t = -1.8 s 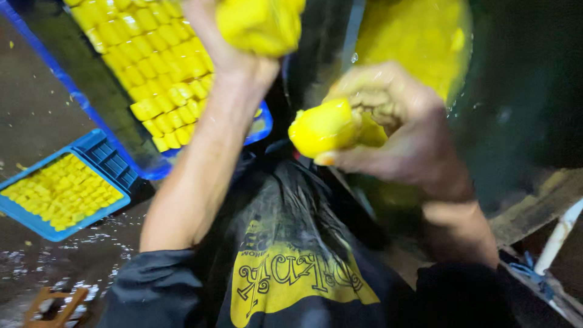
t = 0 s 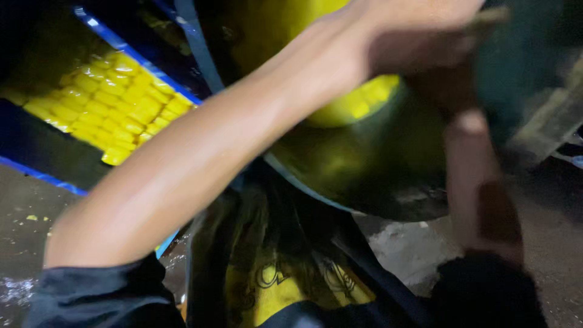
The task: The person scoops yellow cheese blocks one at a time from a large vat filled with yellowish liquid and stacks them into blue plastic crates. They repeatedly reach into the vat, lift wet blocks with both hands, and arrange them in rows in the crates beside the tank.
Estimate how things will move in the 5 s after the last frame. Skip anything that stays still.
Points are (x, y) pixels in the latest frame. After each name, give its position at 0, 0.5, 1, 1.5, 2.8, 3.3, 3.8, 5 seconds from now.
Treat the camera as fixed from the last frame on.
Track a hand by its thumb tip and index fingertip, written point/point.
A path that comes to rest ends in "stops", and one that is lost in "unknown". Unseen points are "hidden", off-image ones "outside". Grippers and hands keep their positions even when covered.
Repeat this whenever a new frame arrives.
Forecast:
stack of yellow cheese blocks: hidden hidden hidden outside hidden (92, 49) hidden hidden
handful of yellow cheese blocks: hidden hidden hidden hidden (319, 64) (84, 195) (135, 139) hidden
left hand: (432, 59)/(447, 34) (297, 88)/(299, 74) (306, 43)/(309, 27) (303, 18)/(307, 9) unknown
right hand: (386, 69)/(386, 38) (305, 108)/(309, 92) (331, 16)/(343, 20) outside (302, 60)/(302, 47) (93, 224)/(58, 145) (135, 149)/(119, 123) (368, 46)/(371, 8)

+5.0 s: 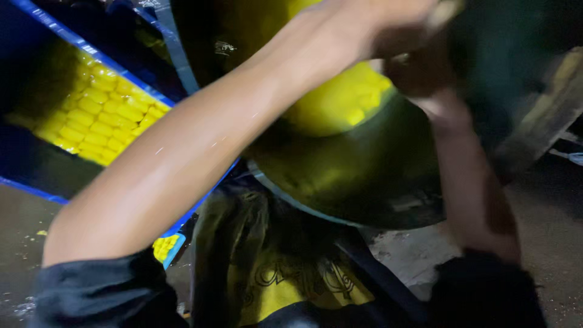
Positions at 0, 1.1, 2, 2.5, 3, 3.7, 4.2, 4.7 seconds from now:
stack of yellow cheese blocks: hidden hidden (339, 2) (271, 9) (177, 19) hidden hidden hidden
handful of yellow cheese blocks: hidden hidden hidden hidden (277, 54) (151, 95) hidden hidden
left hand: (393, 52)/(392, 39) (326, 47)/(331, 41) outside unknown
right hand: (369, 67)/(370, 36) (335, 23)/(343, 15) unknown

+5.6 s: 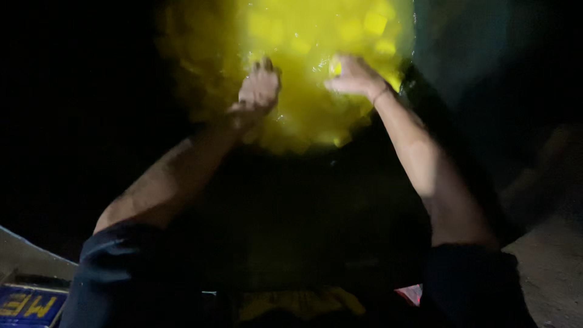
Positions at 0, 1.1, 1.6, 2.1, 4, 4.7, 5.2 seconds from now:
stack of yellow cheese blocks: (335, 67) (303, 59) (201, 105) (86, 157) hidden hidden hidden
left hand: (280, 79)/(277, 72) (286, 28)/(299, 18) unknown
right hand: (320, 83)/(325, 73) (283, 59)/(297, 36) (270, 79)/(272, 45) (197, 209)/(173, 175) (281, 183)/(290, 151) (316, 142)/(317, 140) unknown

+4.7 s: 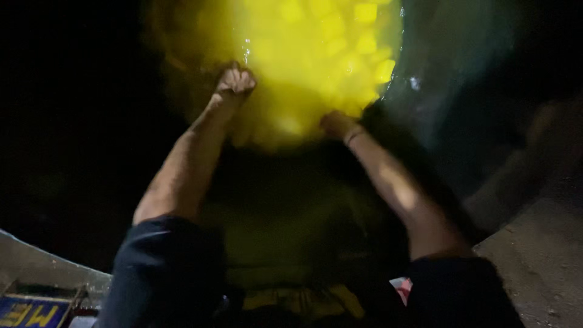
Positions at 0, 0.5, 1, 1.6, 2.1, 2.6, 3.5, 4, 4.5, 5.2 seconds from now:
stack of yellow cheese blocks: hidden hidden (274, 34) (283, 35) (171, 94) (44, 161) hidden hidden hidden hidden
handful of yellow cheese blocks: hidden hidden hidden hidden hidden (127, 240) (52, 137) hidden hidden hidden
left hand: (247, 97)/(253, 82) (298, 31)/(303, 12) (286, 17)/(286, 4) outside unknown

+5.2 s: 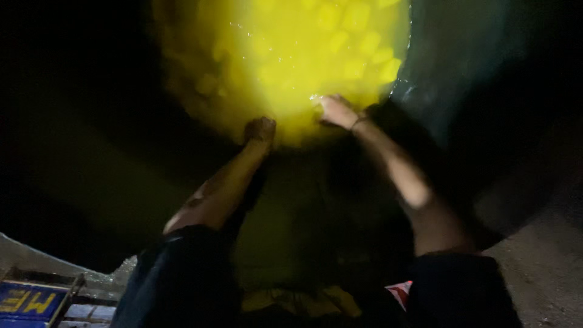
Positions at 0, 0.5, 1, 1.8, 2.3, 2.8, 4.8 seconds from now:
stack of yellow cheese blocks: hidden hidden (336, 13) (286, 26) hidden hidden hidden

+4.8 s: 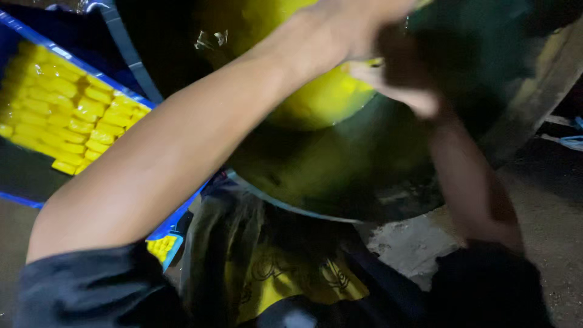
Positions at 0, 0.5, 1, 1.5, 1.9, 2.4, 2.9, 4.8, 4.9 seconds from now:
stack of yellow cheese blocks: hidden hidden hidden (299, 32) (327, 18) (246, 31) (117, 52) hidden hidden
left hand: (372, 46)/(393, 14) (306, 130)/(307, 122) (303, 48)/(302, 34) (303, 28)/(306, 10) outside unknown
right hand: (345, 79)/(345, 47) (329, 78)/(327, 75) (314, 2)/outside (321, 16)/outside outside (310, 98)/(313, 90) (245, 146)/(211, 90) (341, 75)/(340, 53) (342, 83)/(344, 64)

